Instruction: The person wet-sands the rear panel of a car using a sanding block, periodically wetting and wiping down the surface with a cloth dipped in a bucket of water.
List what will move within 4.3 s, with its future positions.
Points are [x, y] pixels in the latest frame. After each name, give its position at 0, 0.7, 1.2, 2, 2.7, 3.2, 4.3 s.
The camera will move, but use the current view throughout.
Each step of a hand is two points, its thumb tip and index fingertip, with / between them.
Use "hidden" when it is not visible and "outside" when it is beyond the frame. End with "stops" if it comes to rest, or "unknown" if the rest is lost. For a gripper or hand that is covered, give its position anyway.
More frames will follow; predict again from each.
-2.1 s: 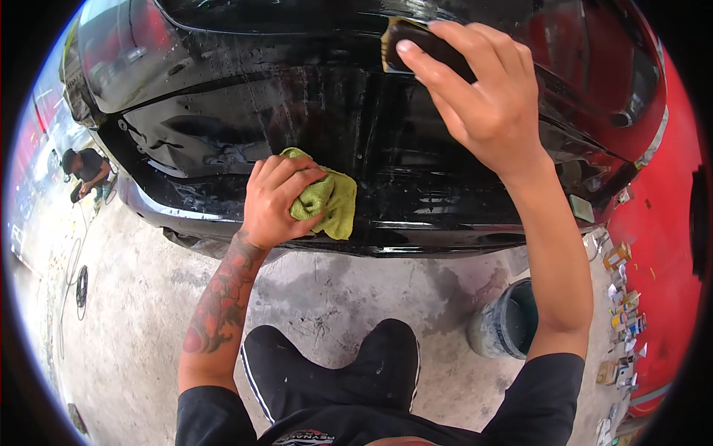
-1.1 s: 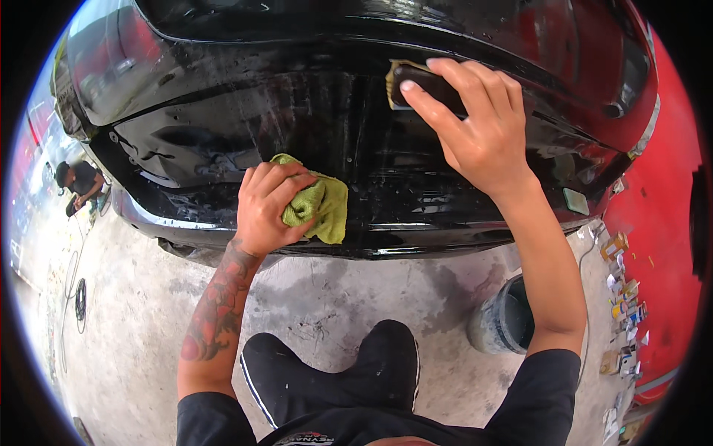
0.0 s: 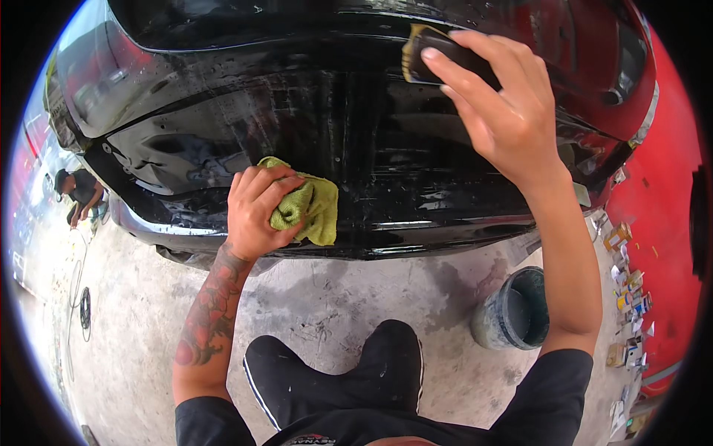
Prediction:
black sanding block with sandpaper: [450, 60] [401, 17] [429, 31] [435, 60] [411, 84] [477, 80] [407, 55]
right hand: [455, 78]/[424, 45] [430, 36]/[406, 3] [444, 56]/[425, 18] [442, 79]/[410, 56] [409, 94]/[383, 73] [464, 91]/[452, 62] [415, 80]/[398, 48]

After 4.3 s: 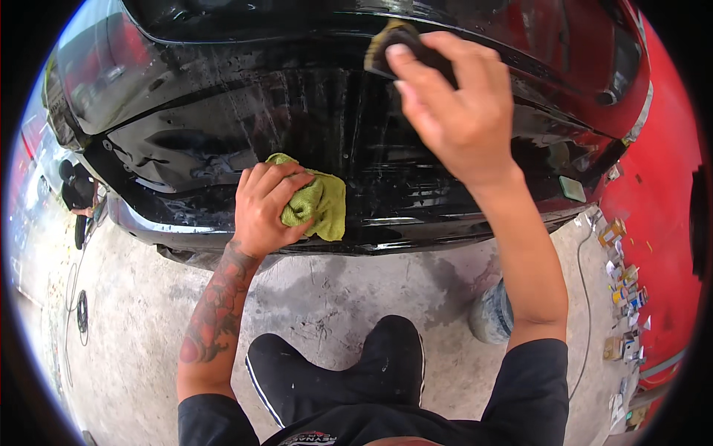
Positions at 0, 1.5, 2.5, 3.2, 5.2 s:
black sanding block with sandpaper: [412, 56] [440, 16] hidden hidden [412, 14]
right hand: [418, 79]/[405, 49] [450, 31]/outside [451, 3]/outside [442, 4]/outside [434, 31]/outside

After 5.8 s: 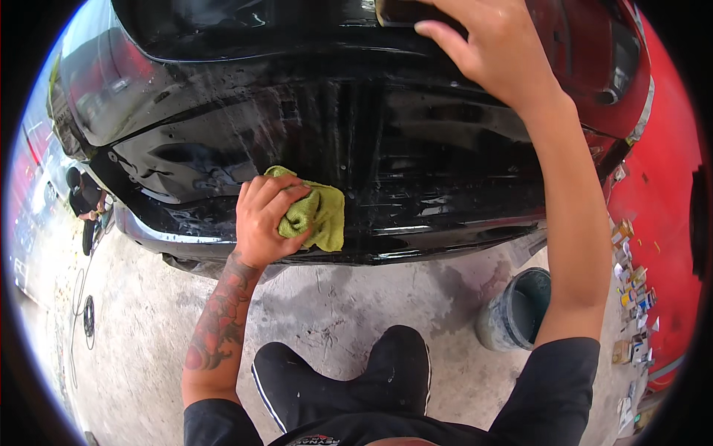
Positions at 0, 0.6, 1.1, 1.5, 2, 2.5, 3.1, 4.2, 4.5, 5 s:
black sanding block with sandpaper: [414, 12] [493, 39] [484, 329] [493, 345] [490, 346] [486, 351] [486, 354] [485, 362] [482, 366] [479, 372]
yellow-green cloth: [312, 212] [317, 212] [430, 63] [358, 47] [317, 167] [404, 149] [360, 145] [369, 166] [367, 167] [380, 169]
left hand: [300, 214]/[303, 188] [331, 236]/[325, 189] [395, 60]/[459, 13] [316, 50]/[362, 17] [314, 135]/[311, 27] [415, 121]/[396, 22] [372, 113]/[372, 21] [387, 124]/[382, 39] [384, 122]/[379, 29] [405, 109]/[408, 18]
right hand: [433, 24]/outside [496, 64]/[495, 29] [477, 332]/[488, 322] [486, 347]/[497, 337] [483, 349]/[493, 338] [479, 354]/[490, 343] [478, 358]/[489, 346] [484, 358]/[491, 346] [482, 361]/[488, 350] [480, 362]/[487, 351]

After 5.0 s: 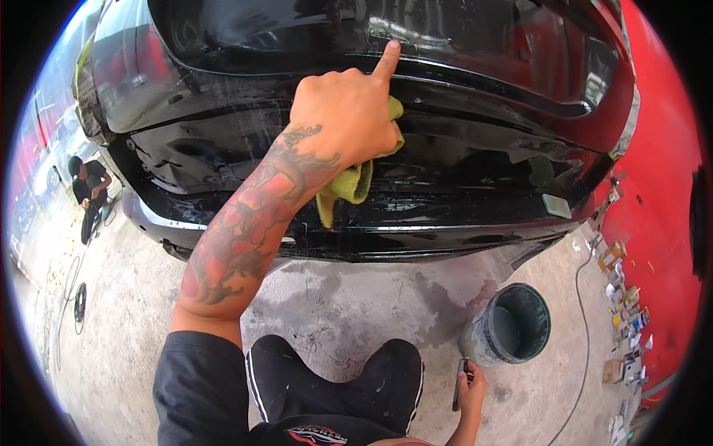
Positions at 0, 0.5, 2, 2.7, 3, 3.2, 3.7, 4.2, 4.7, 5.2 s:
black sanding block with sandpaper: [460, 382] [463, 378] [420, 51] [419, 47] [420, 48] [401, 31] [415, 48] [403, 29] [410, 43] [399, 29]
yellow-green cloth: [359, 173] [334, 165] [303, 210] [304, 209] [303, 211] [309, 209] [303, 211] stops
left hand: [381, 123]/[388, 48] [345, 134]/[366, 60] [303, 218]/[305, 187] [301, 218]/[304, 188] [300, 219]/[303, 189] [304, 218]/[307, 188] [306, 221]/[306, 189] [305, 221]/[306, 188] stops
right hand: [461, 372]/[469, 362] [462, 370]/[471, 359] [430, 61]/[409, 39] [431, 58]/[406, 37] [434, 61]/[412, 39] [420, 53]/[399, 31] [429, 60]/[408, 41] [424, 46]/[405, 27] [424, 54]/[407, 33] [425, 44]/[406, 25]

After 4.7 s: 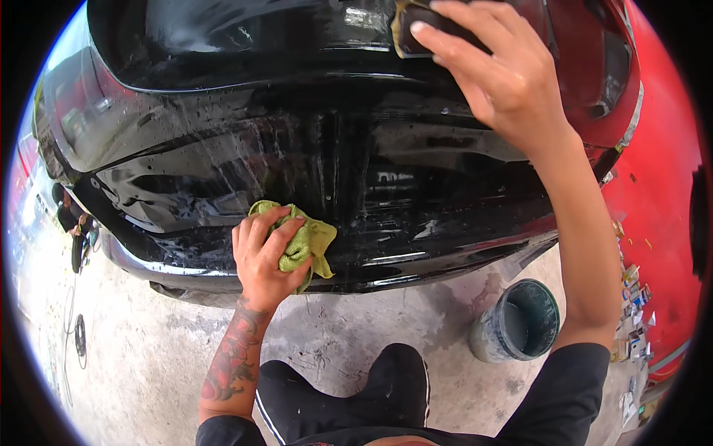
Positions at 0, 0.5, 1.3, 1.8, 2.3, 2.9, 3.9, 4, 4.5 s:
black sanding block with sandpaper: [432, 31] [417, 12] [435, 36] [428, 8] [428, 20] [536, 220] [480, 342] stops
yellow-green cloth: [300, 241] [299, 242] [305, 237] [307, 239] [305, 239] [321, 210] [299, 156] [328, 163] [398, 166]
left hand: [297, 250]/[297, 216] [297, 252]/[297, 218] [332, 282]/[318, 224] [329, 277]/[314, 227] [325, 265]/[310, 233] [316, 215]/[327, 184] [287, 172]/[315, 72] [322, 168]/[322, 53] [400, 162]/[392, 51]
right hand: [448, 46]/[429, 18] [449, 34]/[428, 7] [451, 51]/[433, 24] [447, 35]/[430, 7] [450, 40]/[434, 10] [537, 232]/[548, 212] [477, 347]/[482, 335] stops

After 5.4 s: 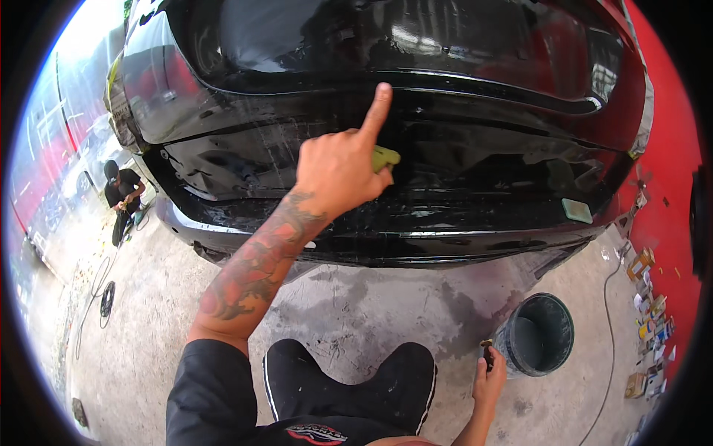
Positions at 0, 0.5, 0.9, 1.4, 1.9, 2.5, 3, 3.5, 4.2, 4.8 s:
black sanding block with sandpaper: [488, 356] [483, 360] [483, 367] [485, 340] [486, 225] [388, 101] [383, 106] [490, 214] [410, 342] [397, 359]
yellow-green cloth: [383, 159] [361, 162] [331, 167] [368, 169] [333, 188] [327, 204] [327, 204] [327, 204] [329, 207] [322, 194]
left hand: [377, 166]/[380, 84] [350, 170]/[368, 89] [323, 175]/[332, 96] [360, 177]/[370, 98] [329, 198]/[328, 138] [324, 211]/[320, 184] [325, 213]/[320, 186] [334, 217]/[334, 184] [344, 238]/[329, 195] [323, 199]/[325, 169]
right hand: [483, 357]/[489, 348] [478, 362]/[485, 352] [480, 363]/[491, 351] [479, 341]/[491, 327] [479, 235]/[487, 214] [399, 120]/[379, 100] [399, 122]/[376, 102] [486, 229]/[495, 205] [424, 321]/[420, 321] [408, 339]/[398, 342]

